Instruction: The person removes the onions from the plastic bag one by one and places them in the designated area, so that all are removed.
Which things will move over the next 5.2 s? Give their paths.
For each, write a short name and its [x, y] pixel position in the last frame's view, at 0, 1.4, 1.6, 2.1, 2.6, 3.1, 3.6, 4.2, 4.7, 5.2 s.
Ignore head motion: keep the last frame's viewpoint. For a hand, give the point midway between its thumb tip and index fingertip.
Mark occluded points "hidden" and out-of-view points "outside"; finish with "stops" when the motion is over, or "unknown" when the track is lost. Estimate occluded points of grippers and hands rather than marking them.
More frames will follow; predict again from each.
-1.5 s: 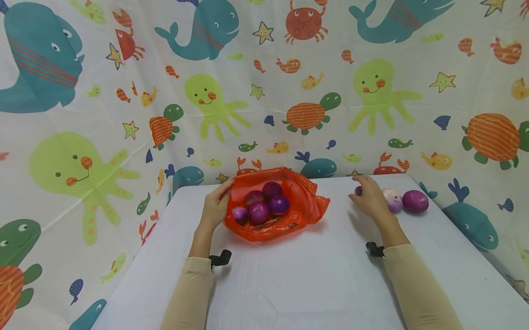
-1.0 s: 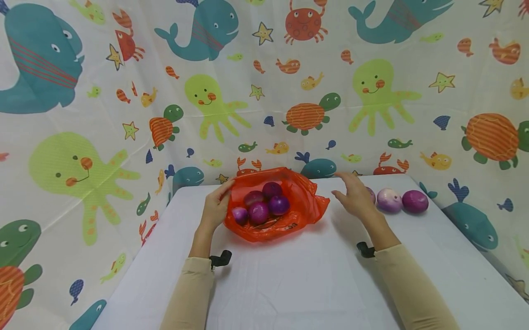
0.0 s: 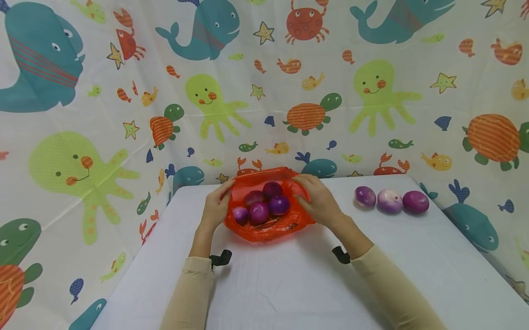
magenta-purple onion: [259, 213] [259, 213] [259, 213] [258, 213] [259, 214] [260, 214] [264, 203] [277, 196] [286, 190] [299, 181]
right hand: [288, 189] [251, 209] [249, 212] [250, 217] [251, 218] [252, 217] [257, 209] [270, 203] [280, 196] [293, 186]

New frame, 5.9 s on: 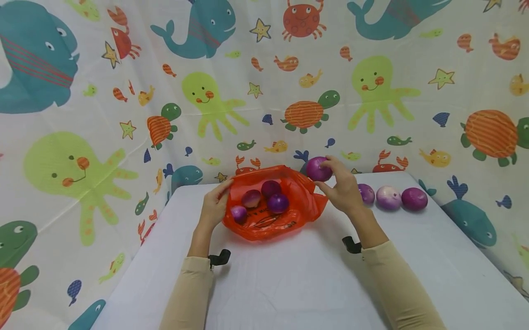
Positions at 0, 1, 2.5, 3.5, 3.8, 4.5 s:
magenta-purple onion: [319, 169] [335, 171] [338, 184] [339, 193] stops
right hand: [314, 174] [329, 173] [332, 185] [333, 195] stops

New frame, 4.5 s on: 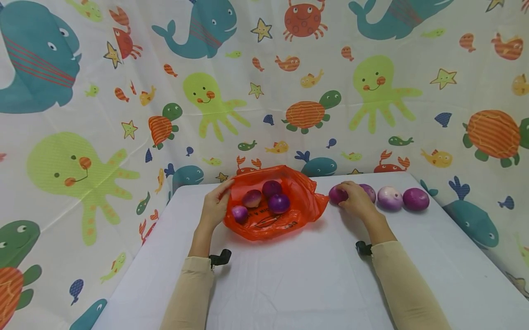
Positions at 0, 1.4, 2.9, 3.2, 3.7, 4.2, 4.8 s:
right hand: [334, 197] [311, 175] [267, 193] [262, 196] [265, 197] [267, 201] [269, 206]

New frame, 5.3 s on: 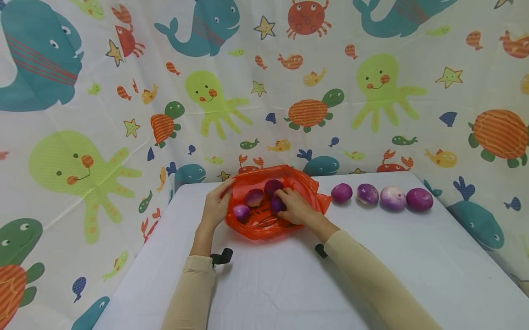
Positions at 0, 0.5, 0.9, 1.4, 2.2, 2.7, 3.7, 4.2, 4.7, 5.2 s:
dark violet onion: [279, 204] [278, 199] [279, 199] [283, 195] [297, 182] [310, 177] [335, 176] [349, 178] [363, 179] [384, 181]
right hand: [270, 206] [270, 201] [271, 202] [275, 199] [290, 187] [304, 181] [327, 178] [342, 178] [357, 180] [377, 182]

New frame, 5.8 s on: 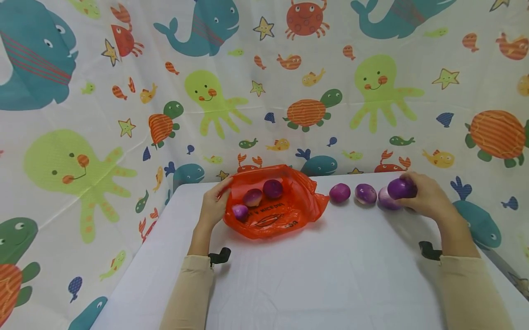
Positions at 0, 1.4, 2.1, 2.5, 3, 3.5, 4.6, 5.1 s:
dark violet onion: [402, 190] [429, 208] [432, 220] [433, 220] stops
right hand: [395, 190] [424, 210] [428, 221] [429, 221] [430, 222] [430, 221] [376, 182] [354, 181]

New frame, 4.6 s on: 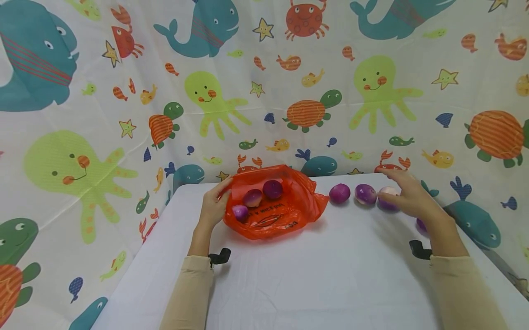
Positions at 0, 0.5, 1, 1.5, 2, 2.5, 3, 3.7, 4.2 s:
right hand: [375, 182] [354, 181] [324, 185] [303, 188] [285, 194] [265, 204] [253, 208] [239, 209] [234, 209]

